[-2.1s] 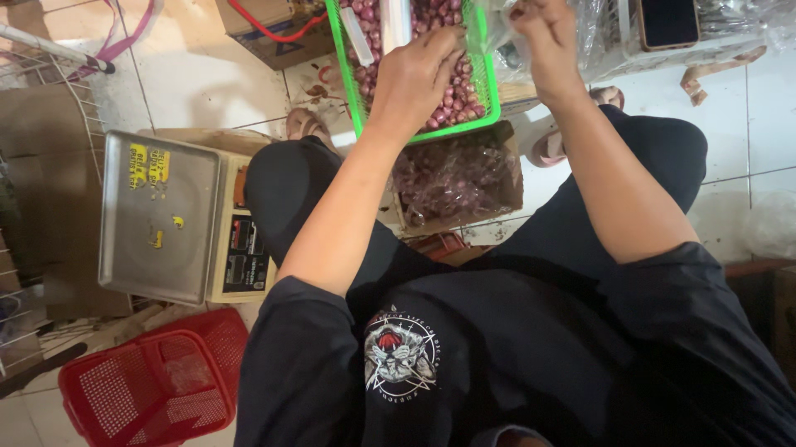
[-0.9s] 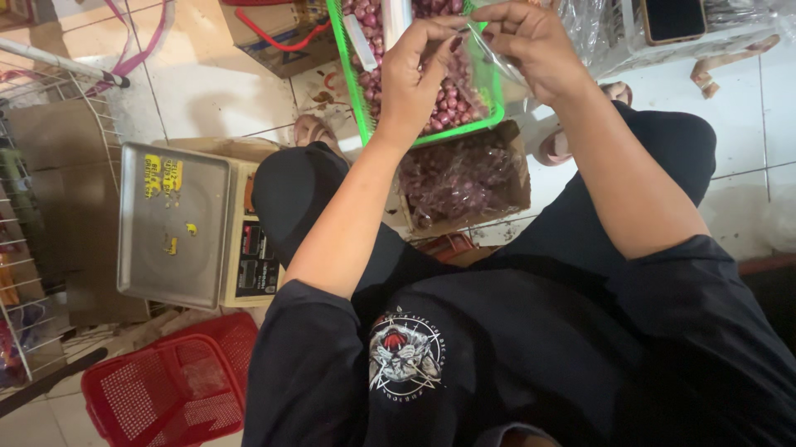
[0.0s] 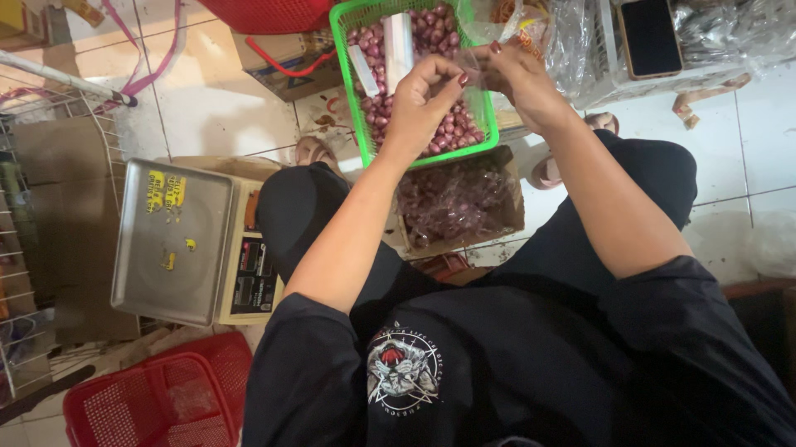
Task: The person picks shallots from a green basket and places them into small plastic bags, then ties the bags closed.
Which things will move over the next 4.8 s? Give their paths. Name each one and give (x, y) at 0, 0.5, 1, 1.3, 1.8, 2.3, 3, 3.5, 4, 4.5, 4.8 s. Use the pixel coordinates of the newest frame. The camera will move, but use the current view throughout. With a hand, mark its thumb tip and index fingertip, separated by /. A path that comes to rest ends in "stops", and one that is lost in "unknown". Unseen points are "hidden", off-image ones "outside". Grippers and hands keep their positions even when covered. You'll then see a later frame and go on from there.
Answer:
clear plastic bag: (470, 81) (469, 118) (460, 119) (464, 110) (465, 95) (467, 121) (457, 160) (464, 123) (465, 104) (468, 111) (446, 116)
left hand: (461, 82)/(459, 81) (467, 95)/(467, 90) (458, 88)/(461, 85) (453, 85)/(453, 92) (446, 65)/(466, 60) (460, 74)/(472, 85) (460, 69)/(473, 83) (460, 70)/(474, 87) (452, 63)/(467, 85) (460, 81)/(451, 88) (441, 72)/(448, 74)
right hand: (494, 54)/(469, 55) (477, 82)/(461, 56) (488, 58)/(487, 60) (483, 60)/(492, 68) (478, 51)/(485, 14) (457, 55)/(452, 24) (439, 87)/(432, 71) (454, 73)/(445, 55) (482, 41)/(477, 15) (486, 46)/(494, 45) (444, 85)/(448, 76)

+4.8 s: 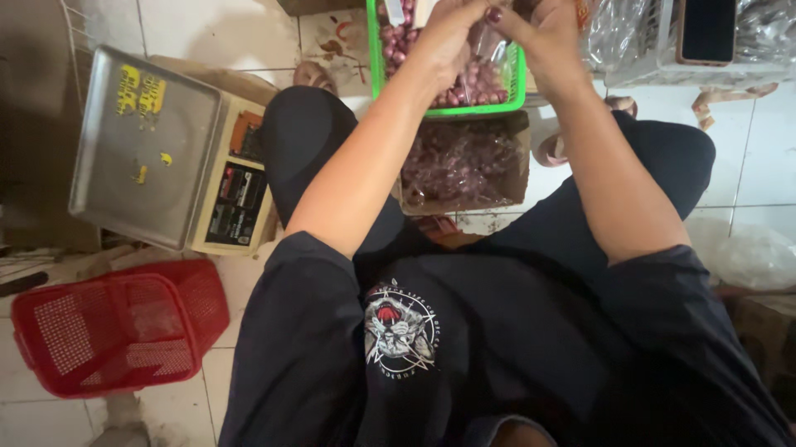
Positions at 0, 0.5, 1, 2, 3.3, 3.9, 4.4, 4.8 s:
clear plastic bag: (488, 56) (468, 46) (462, 31) outside (466, 11) (450, 23) (454, 24) (469, 28)
handful of shallots: hidden hidden hidden (478, 67) outside outside (498, 47) (507, 35)
right hand: (498, 16)/(505, 5) (505, 7)/(508, 17) (466, 11)/(469, 11) (473, 84)/(469, 63) outside outside (478, 18)/(477, 11) (494, 14)/(494, 3)

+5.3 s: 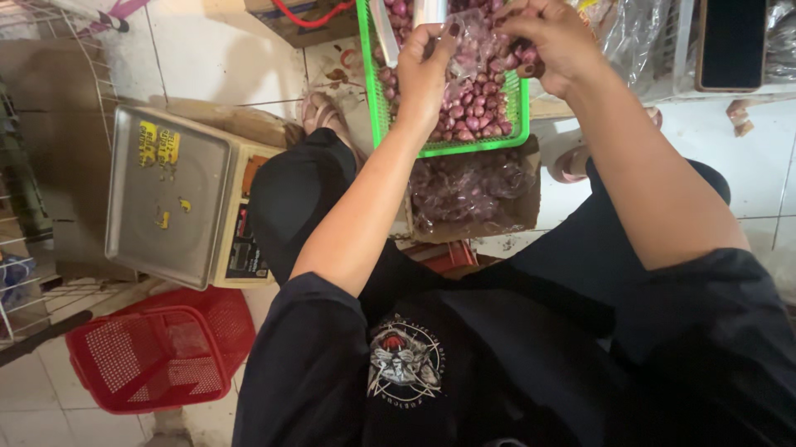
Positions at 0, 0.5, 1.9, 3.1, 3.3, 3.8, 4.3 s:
clear plastic bag: (470, 52) (468, 73) (457, 62) (428, 42) (430, 43) (433, 41) (441, 47)
handful of shallots: (520, 55) (491, 18) hidden hidden hidden hidden hidden
handful of shallots: hidden hidden hidden hidden hidden (455, 115) (472, 107)
left hand: (451, 38)/(451, 37) (451, 39)/(457, 38) (436, 39)/(439, 46) (395, 26)/(403, 36) (396, 27)/(403, 36) (400, 30)/(405, 40) (410, 31)/(414, 36)
right hand: (501, 29)/(499, 21) (465, 24)/(475, 18) (474, 31)/(469, 24) (458, 110)/(446, 92) (452, 131)/(437, 102) (450, 134)/(444, 111) (472, 122)/(470, 118)

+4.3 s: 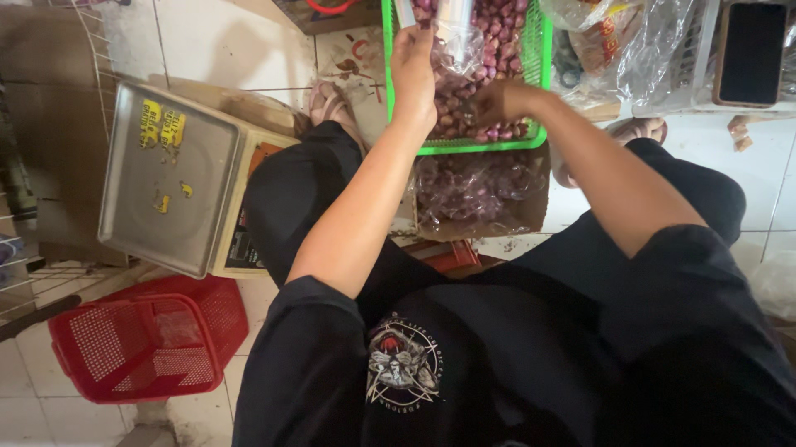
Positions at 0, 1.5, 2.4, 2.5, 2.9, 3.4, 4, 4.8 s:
clear plastic bag: (458, 47) (459, 62) (462, 66) (463, 66) (463, 64) (461, 67) (490, 52) (502, 58)
handful of shallots: (483, 109) (474, 46) (488, 62) (485, 62) (486, 54) hidden hidden hidden
left hand: (427, 29)/(430, 34) (442, 39)/(443, 43) (453, 43)/(453, 43) (456, 43)/(456, 41) (453, 46)/(453, 44) (449, 44)/(451, 40) (470, 37)/(473, 39) (483, 61)/(482, 50)
right hand: (481, 124)/(479, 120) (468, 57)/(465, 45) (479, 40)/(475, 40) (477, 45)/(476, 44) (486, 37)/(483, 38) (491, 31)/(477, 35) (471, 84)/(472, 44) (529, 18)/(527, 33)

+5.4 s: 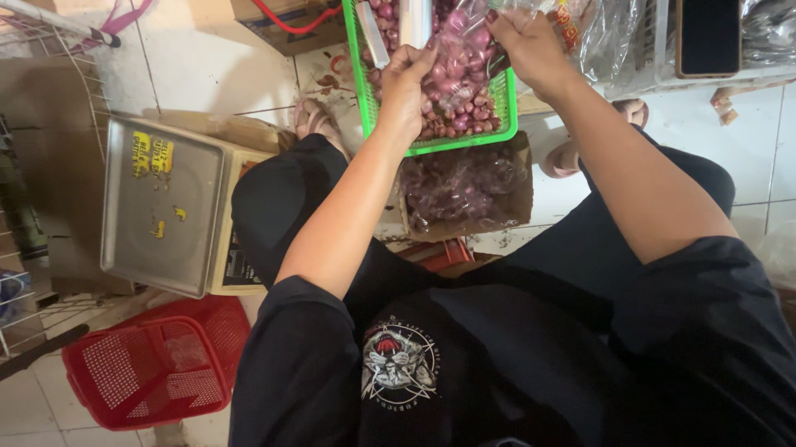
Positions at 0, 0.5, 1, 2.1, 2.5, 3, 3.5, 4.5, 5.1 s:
clear plastic bag: (460, 56) (460, 56) (473, 63) (483, 123) (476, 164) (453, 184) (464, 183) stops
left hand: (429, 51)/(425, 65) (413, 47)/(420, 42) (436, 48)/(448, 50) (446, 101)/(450, 100) (453, 125)/(456, 118) (437, 124)/(431, 123) (388, 46)/(385, 24) (413, 43)/(413, 37) (452, 19)/(437, 31)
right hand: (490, 18)/(481, 35) (498, 31)/(509, 37) (503, 28)/(505, 28) (510, 110)/(516, 107) (488, 152)/(494, 150) (470, 163)/(471, 159) (464, 114)/(463, 110) (468, 77)/(474, 66) (457, 78)/(457, 51)

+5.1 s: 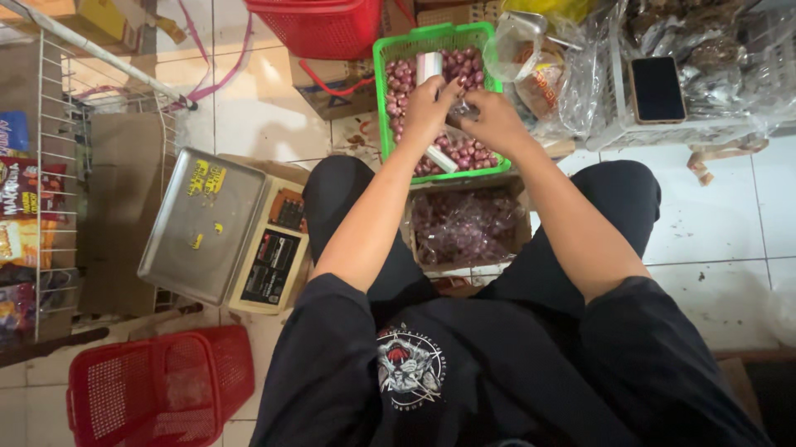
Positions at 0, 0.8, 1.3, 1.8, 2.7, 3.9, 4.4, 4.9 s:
clear plastic bag: (458, 109) (486, 94) (475, 86) (472, 94) (456, 93) (467, 115) (444, 143) (472, 137)
left hand: (459, 81)/(448, 92) (440, 81)/(440, 79) (409, 61)/(412, 64) (415, 69)/(411, 81) (389, 62)/(389, 78) (451, 85)/(455, 82) (454, 102)/(470, 105) (461, 107)/(471, 116)
right hand: (462, 122)/(463, 104) (534, 58)/(538, 54) (553, 55)/(557, 55) (547, 66)/(552, 64) (527, 78)/(531, 81) unknown

